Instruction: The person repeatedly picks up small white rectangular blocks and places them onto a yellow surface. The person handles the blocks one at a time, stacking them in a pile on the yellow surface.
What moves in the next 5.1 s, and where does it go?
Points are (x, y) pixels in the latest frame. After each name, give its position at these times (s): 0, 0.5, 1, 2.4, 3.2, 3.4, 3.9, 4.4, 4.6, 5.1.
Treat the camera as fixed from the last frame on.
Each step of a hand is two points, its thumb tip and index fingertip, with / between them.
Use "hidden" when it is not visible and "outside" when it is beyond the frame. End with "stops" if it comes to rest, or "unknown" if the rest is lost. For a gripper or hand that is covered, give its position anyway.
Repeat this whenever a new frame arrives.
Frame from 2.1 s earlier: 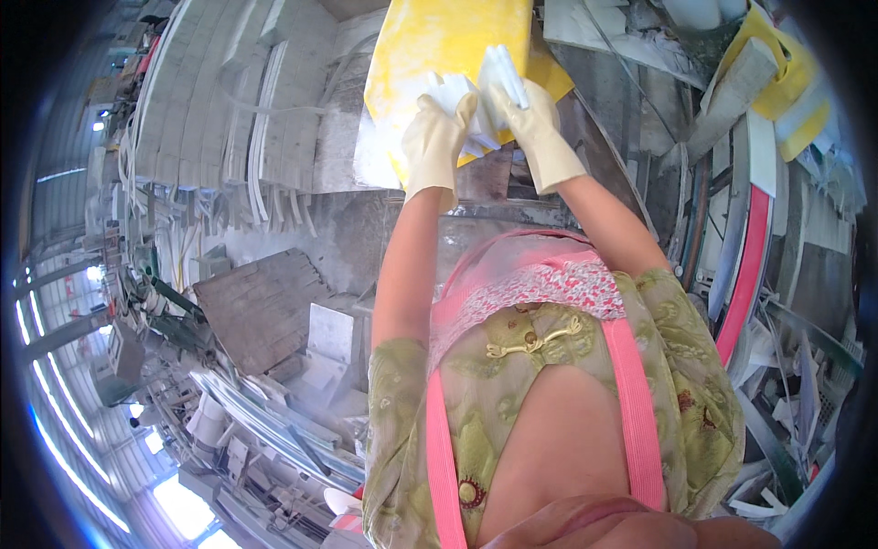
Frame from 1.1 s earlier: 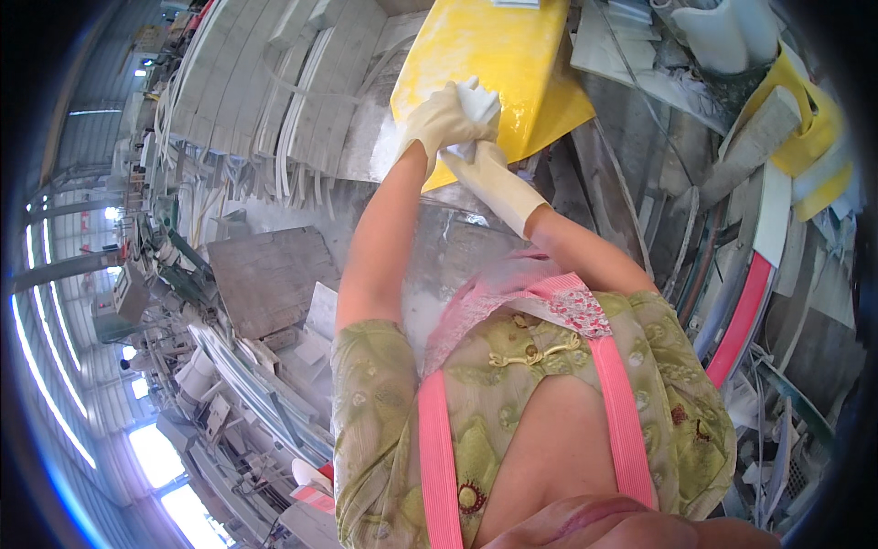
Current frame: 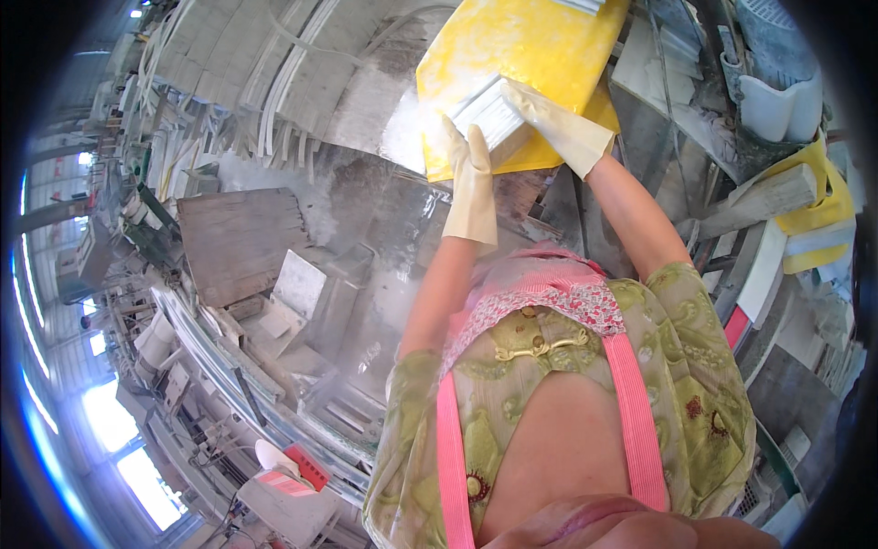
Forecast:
stack of white stone tiles: (490, 121) (493, 116) (494, 121) outside hidden hidden hidden hidden hidden hidden
left hand: (480, 123)/(441, 111) (509, 156)/(462, 92) (497, 148)/(468, 116) outside unknown
right hand: (507, 93)/(499, 79) (509, 92)/(497, 79) (503, 94)/(489, 86) outside unknown

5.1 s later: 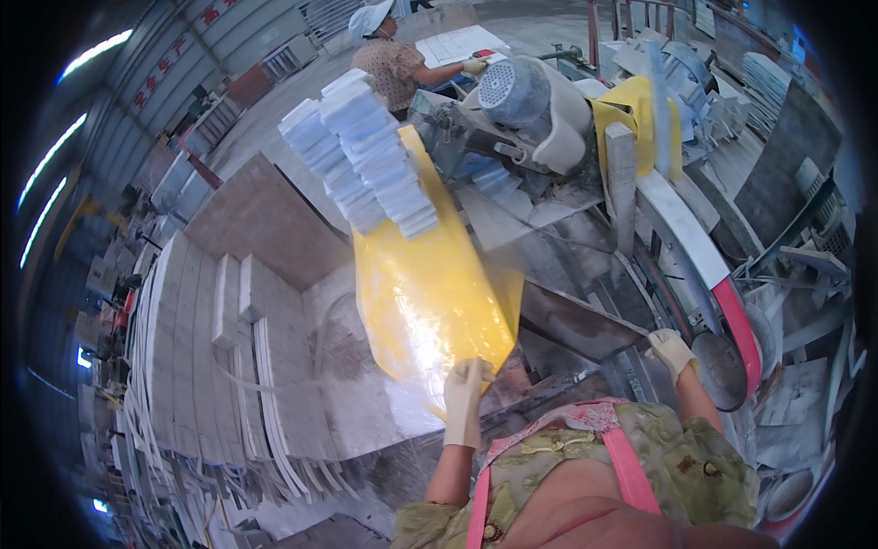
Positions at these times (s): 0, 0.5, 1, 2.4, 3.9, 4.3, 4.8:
left hand: (476, 357)/(486, 366) (508, 338)/(504, 326) (518, 346)/(516, 342) (519, 346)/(513, 335) (526, 345)/(522, 339) stops
right hand: (649, 338)/(649, 346) (682, 315)/(687, 316) (679, 326)/(684, 329) (680, 325)/(688, 327) (683, 310)/(689, 310) stops

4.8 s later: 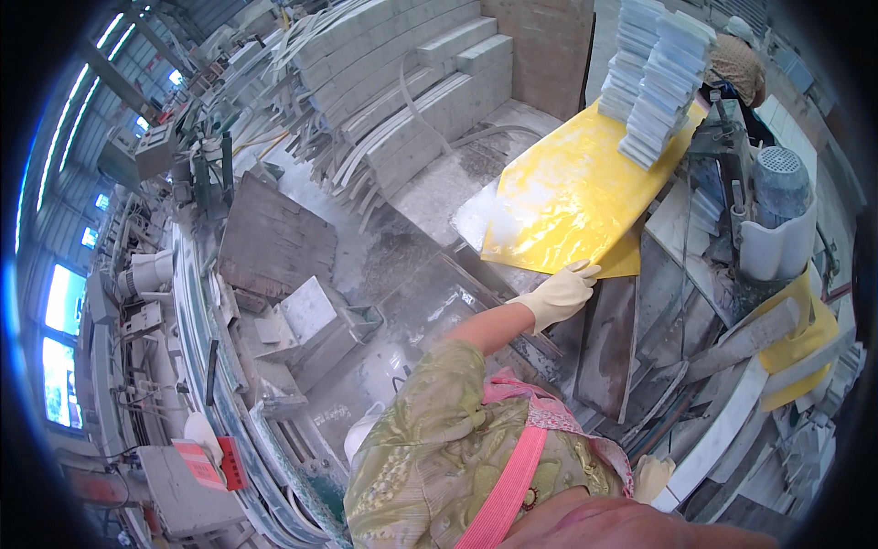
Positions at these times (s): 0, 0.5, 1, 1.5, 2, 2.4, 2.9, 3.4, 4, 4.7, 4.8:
right hand: (647, 456)/(649, 464) (646, 455)/(647, 464) (646, 455)/(647, 464) (647, 455)/(648, 464) (647, 455)/(648, 464) (649, 455)/(647, 464) (648, 455)/(647, 464) (647, 455)/(647, 464) (651, 458)/(654, 459) (635, 520)/(658, 517) (642, 511)/(663, 508)

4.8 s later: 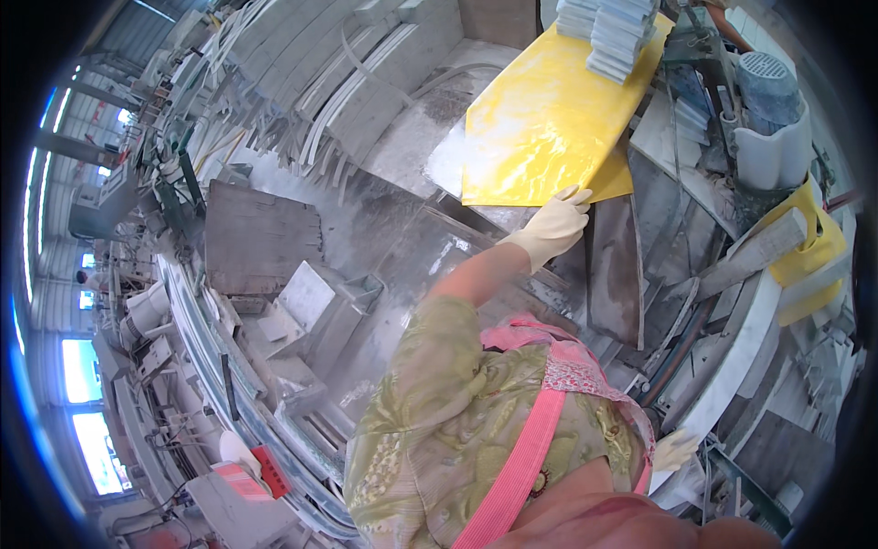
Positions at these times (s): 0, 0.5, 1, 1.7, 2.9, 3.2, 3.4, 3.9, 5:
bundle of white stone tiles: hidden (633, 487) (654, 483) hidden (542, 175) (540, 170) (537, 170) (534, 173) (517, 166)
left hand: (579, 231)/(579, 224) (566, 216)/(566, 208) (572, 217)/(575, 209) (584, 235)/(586, 224) (555, 186)/(536, 164) (554, 186)/(531, 160) (550, 185)/(532, 167) (549, 184)/(524, 162) (536, 155)/(520, 161)
right hand: (676, 438)/(696, 433) (625, 488)/(657, 499) (638, 483)/(661, 489) (669, 456)/(687, 458) (683, 430)/(711, 426) (674, 428)/(704, 422) (680, 439)/(703, 431) (688, 417)/(717, 398) (563, 165)/(566, 172)

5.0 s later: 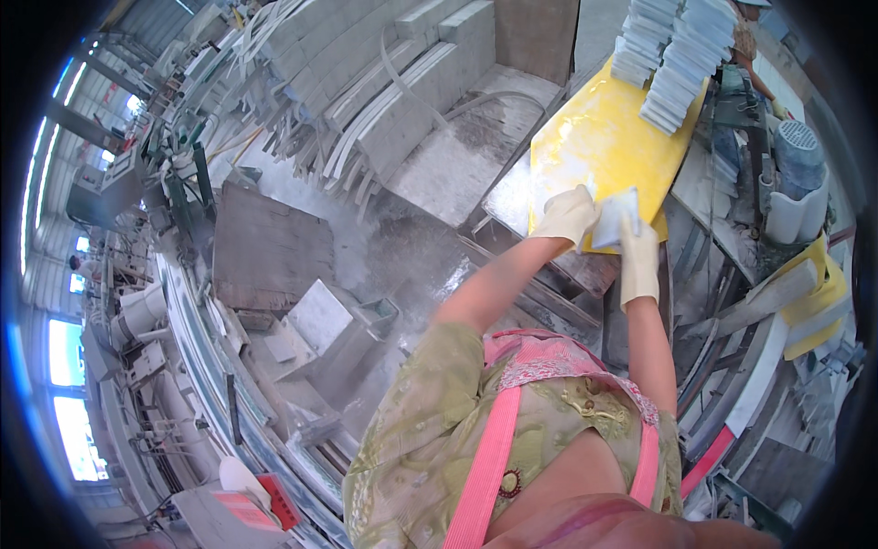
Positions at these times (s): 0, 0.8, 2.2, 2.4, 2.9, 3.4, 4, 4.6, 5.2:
bundle of white stone tiles: (576, 209) (572, 204) (576, 190) (577, 189) (588, 199) (591, 200) (564, 195) (578, 198) (569, 197)
white stone tile: hidden hidden (750, 385) (749, 391) (642, 231) hidden hidden hidden hidden
left hand: (597, 201)/(578, 203) (590, 206)/(574, 200) (591, 199)/(569, 181) (598, 201)/(573, 179) (606, 198)/(575, 176) (609, 218)/(566, 171) (578, 196)/(551, 162) (594, 207)/(563, 174) (588, 196)/(562, 163)
right hand: (622, 213)/(619, 219) (730, 431)/(732, 423) (734, 399)/(760, 378) (743, 393)/(754, 388) (648, 232)/(639, 227) (631, 264)/(642, 238) (754, 377)/(763, 377) (748, 344)/(766, 340) (700, 442)/(731, 420)

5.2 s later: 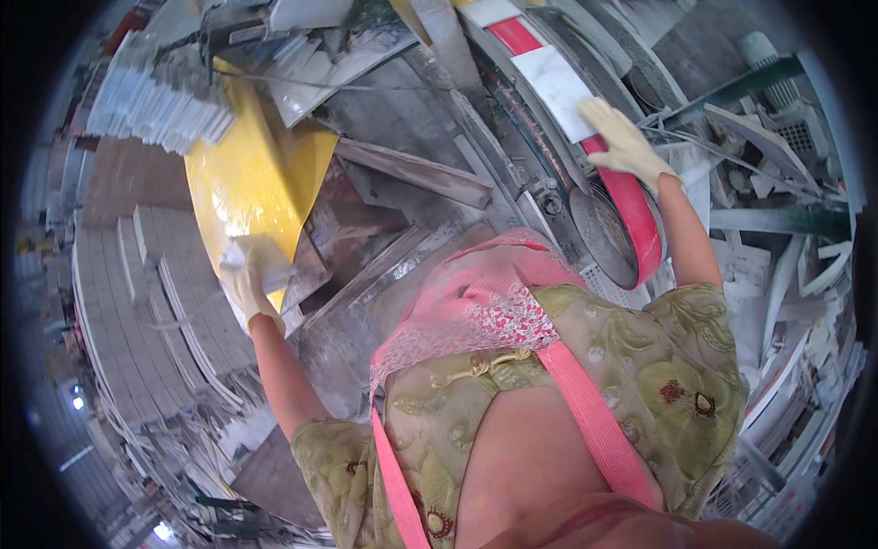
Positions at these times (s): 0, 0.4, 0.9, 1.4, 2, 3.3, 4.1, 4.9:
pair of white stone tiles: (572, 113) (572, 99) (546, 70) (429, 72) hidden hidden hidden hidden
white stone tile: (488, 11) (488, 11) (488, 11) (488, 11) (488, 11) (557, 86) (276, 230) hidden
left hand: (252, 249)/(230, 255) (252, 249)/(230, 254) (255, 246)/(230, 252) (265, 233)/(241, 251) (272, 242)/(229, 261) (260, 251)/(223, 263) (260, 247)/(232, 249) (256, 299)/(258, 284)
right hand: (593, 155)/(582, 105) (580, 118)/(578, 89) (560, 90)/(548, 55) (420, 64)/(421, 57) (290, 266)/(279, 238) (563, 115)/(548, 76) (284, 215)/(284, 208) (232, 217)/(232, 235)

